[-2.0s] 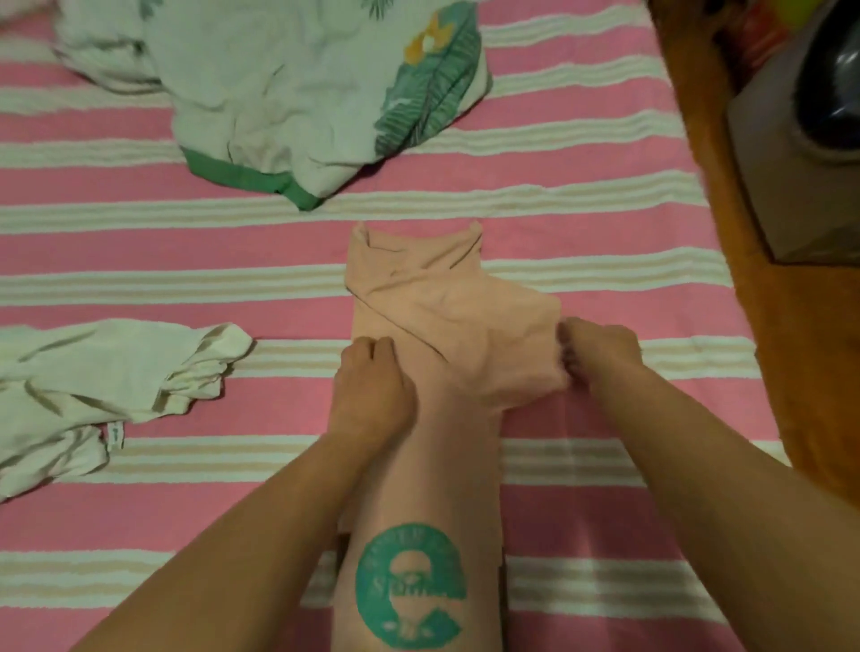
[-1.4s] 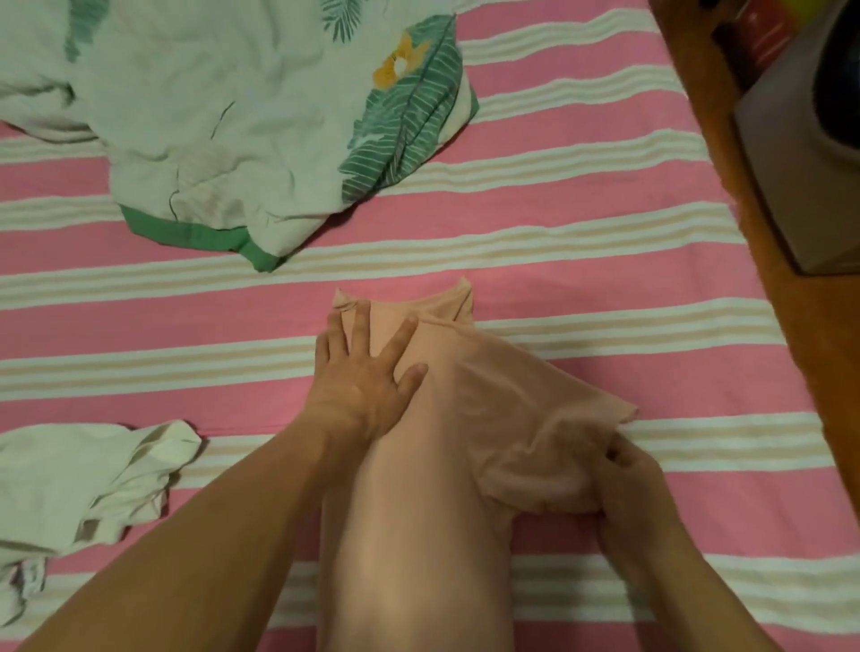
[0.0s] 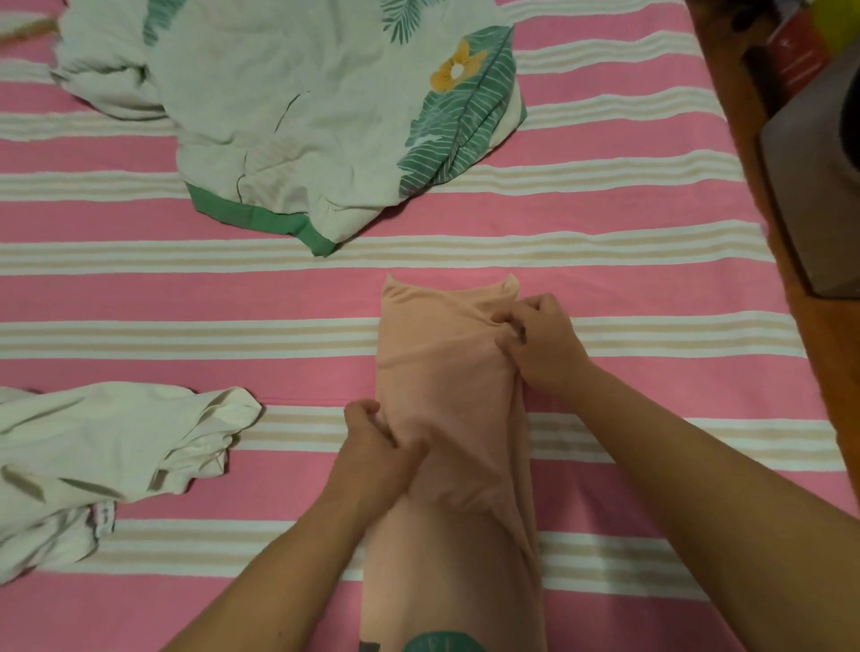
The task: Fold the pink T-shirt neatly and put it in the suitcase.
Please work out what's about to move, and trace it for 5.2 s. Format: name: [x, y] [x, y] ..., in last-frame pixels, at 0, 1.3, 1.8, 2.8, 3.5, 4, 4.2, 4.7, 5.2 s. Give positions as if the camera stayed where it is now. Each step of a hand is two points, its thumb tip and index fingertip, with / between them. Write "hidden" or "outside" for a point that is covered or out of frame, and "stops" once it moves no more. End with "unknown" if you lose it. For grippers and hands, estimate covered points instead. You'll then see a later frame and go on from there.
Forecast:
pink T-shirt with colorful letters: [453, 491] [452, 634] outside outside outside outside outside outside outside
left hand: [423, 433]/[382, 406] [373, 497]/[386, 465] [448, 640]/[450, 548] outside outside outside outside outside outside
right hand: [503, 330]/[493, 313] [574, 502]/[544, 476] [469, 608]/[465, 534] outside outside outside outside outside outside

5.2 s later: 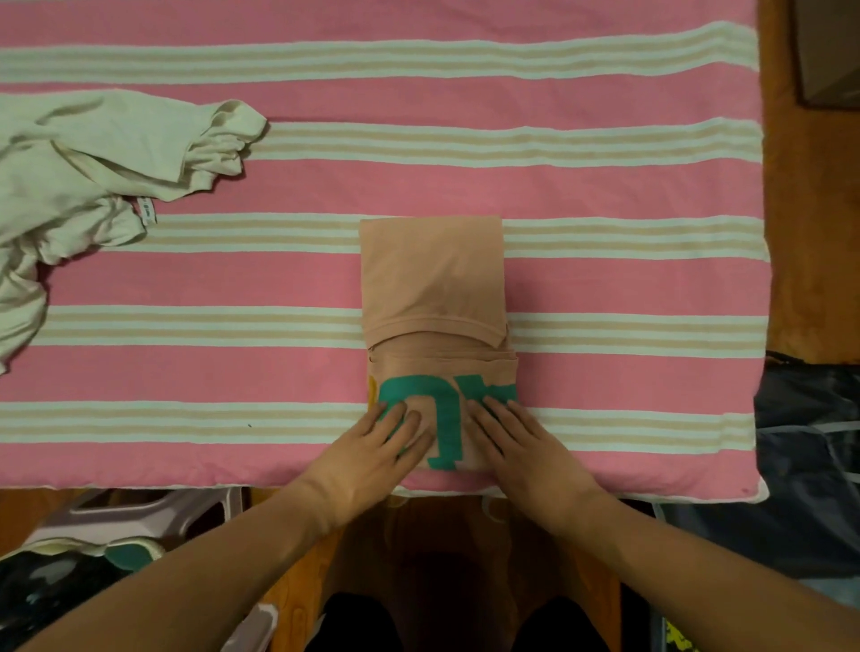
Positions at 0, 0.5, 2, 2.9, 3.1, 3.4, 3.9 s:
pink T-shirt with colorful letters: [438, 347] [429, 386] [423, 373] outside outside outside outside
left hand: [386, 464]/[425, 422] [366, 420]/[393, 397] [378, 380]/[371, 323] outside outside [807, 646]/[809, 640] [740, 648]/[745, 632]
right hand: [498, 480]/[475, 412] [512, 406]/[497, 398] [465, 376]/[487, 313] outside outside outside outside

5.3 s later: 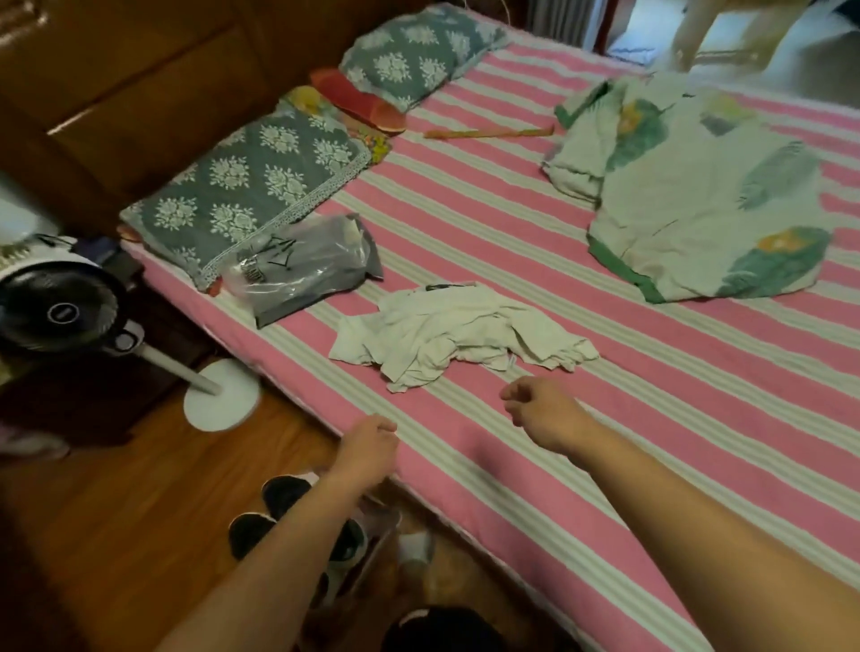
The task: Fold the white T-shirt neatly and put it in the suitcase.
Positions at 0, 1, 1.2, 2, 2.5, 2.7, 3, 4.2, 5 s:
white T-shirt with small chest print: [464, 329] [463, 387] [486, 416] [791, 384] [756, 313] [736, 329] [650, 399] [612, 546] outside
left hand: [386, 434]/[397, 424] [548, 373]/[567, 358] [717, 469]/[672, 371] outside outside outside [744, 459]/[734, 441] [503, 519]/[497, 510] unknown
right hand: [515, 403]/[501, 398] [540, 399]/[520, 366] [691, 400]/[668, 410] unknown

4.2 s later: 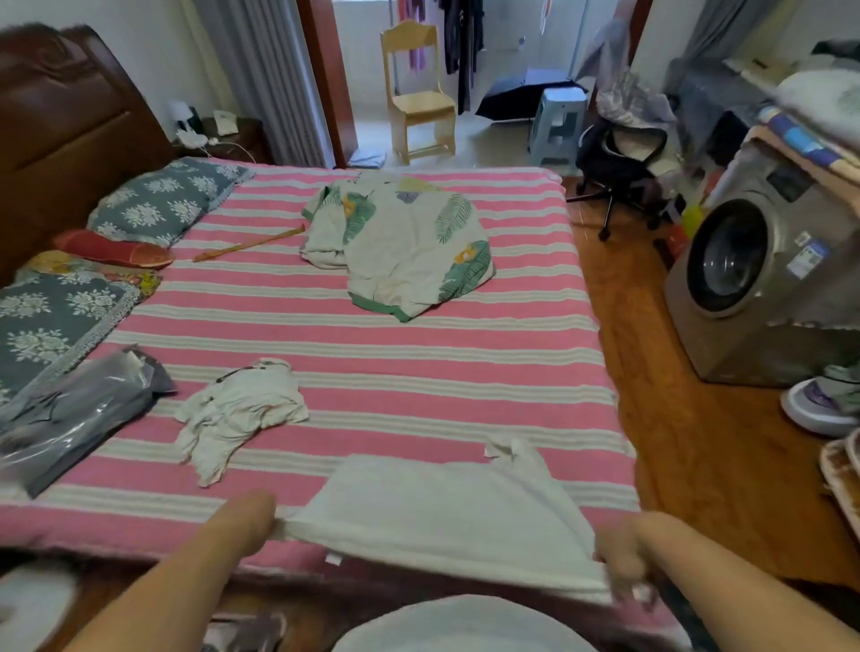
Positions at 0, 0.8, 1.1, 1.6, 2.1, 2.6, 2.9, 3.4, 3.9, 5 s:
white T-shirt with small chest print: [450, 518] [402, 66] [429, 217] [431, 418] [427, 438] [440, 451] [439, 411] [472, 407] [448, 424] [399, 443]
left hand: [271, 516]/[270, 515] outside [249, 235]/[249, 225] [312, 509]/[317, 507] [296, 544]/[303, 540] [444, 403]/[444, 407] [491, 380]/[492, 361] [508, 369]/[506, 356] [480, 383]/[477, 369] [411, 369]/[420, 340]
right hand: [630, 599]/[619, 574] [718, 80]/[713, 75] [617, 281]/[599, 255] [529, 555]/[521, 534] [537, 577]/[527, 566] [542, 392]/[542, 393] [518, 366]/[534, 370] [563, 376]/[562, 378] [546, 442]/[546, 451] [392, 548]/[398, 538]

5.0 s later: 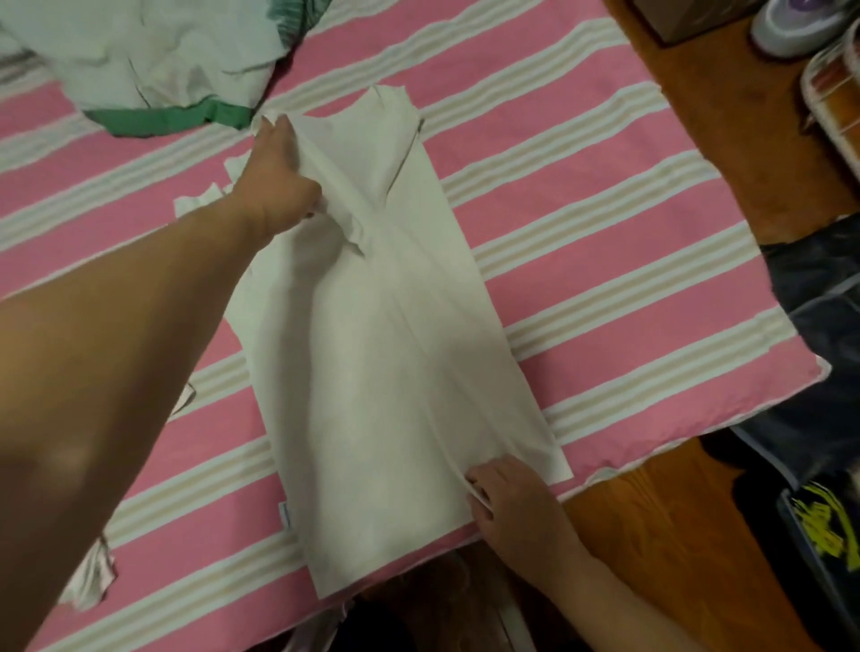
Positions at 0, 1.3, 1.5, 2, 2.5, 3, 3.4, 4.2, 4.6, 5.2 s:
white T-shirt with small chest print: [383, 350] [365, 329] [368, 340] [358, 287] [332, 270] [323, 274] [339, 283] [341, 282] [337, 282] [346, 271]
left hand: [319, 202]/[299, 132] [445, 473]/[430, 492] [302, 295]/[307, 320] [266, 197]/[268, 206] [257, 208]/[265, 178] [243, 199]/[253, 188] [248, 200]/[221, 199] [231, 217]/[224, 211] [221, 184]/[243, 190] [368, 148]/[367, 149]
right hand: [470, 502]/[467, 482] [541, 423]/[550, 416] [479, 265]/[464, 260] [361, 134]/[349, 138] [303, 265]/[305, 251] [312, 242]/[308, 242] [315, 270]/[320, 265] [309, 177]/[314, 168] [318, 258]/[311, 250] [412, 240]/[411, 243]

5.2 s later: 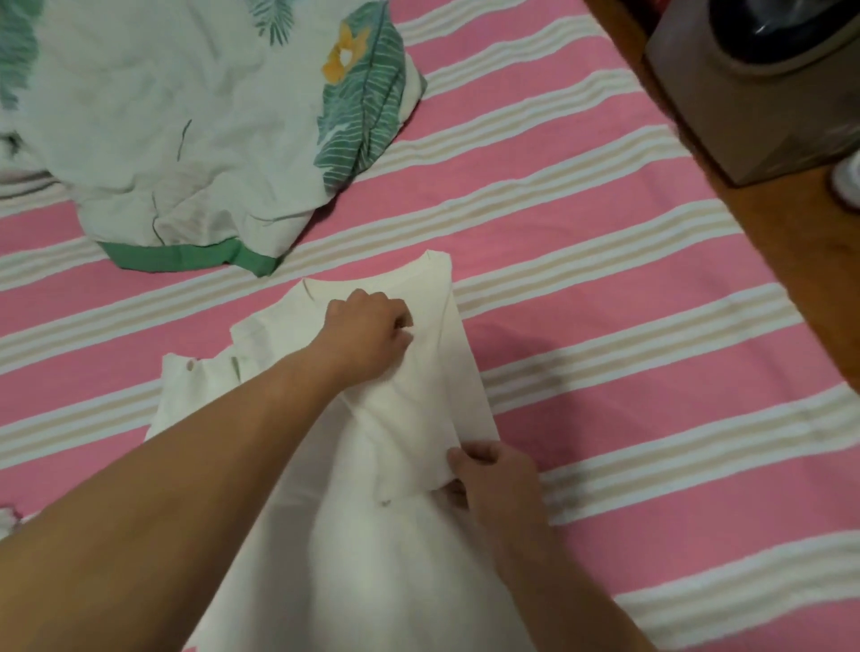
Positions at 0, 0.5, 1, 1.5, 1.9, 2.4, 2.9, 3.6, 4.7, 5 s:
white T-shirt with small chest print: [356, 491] [360, 482] [354, 478] [360, 480] [362, 494] [345, 514] [311, 538] [283, 555] [269, 571] [268, 573]
left hand: [408, 324]/[407, 321] [383, 305]/[368, 287] [343, 310]/[338, 312] [449, 306]/[438, 309] [413, 391]/[398, 349] [154, 451]/[117, 448] [129, 576]/[129, 585] [112, 561]/[113, 549] [104, 587]/[98, 599] [126, 572]/[117, 615]
right hand: [448, 452]/[447, 457] [475, 437]/[477, 440] [471, 426]/[470, 436] [485, 434]/[483, 437] [432, 375]/[433, 339] [316, 392]/[330, 342] [60, 528]/[100, 480] [119, 428]/[124, 416] [75, 505]/[107, 478] [63, 491]/[101, 479]

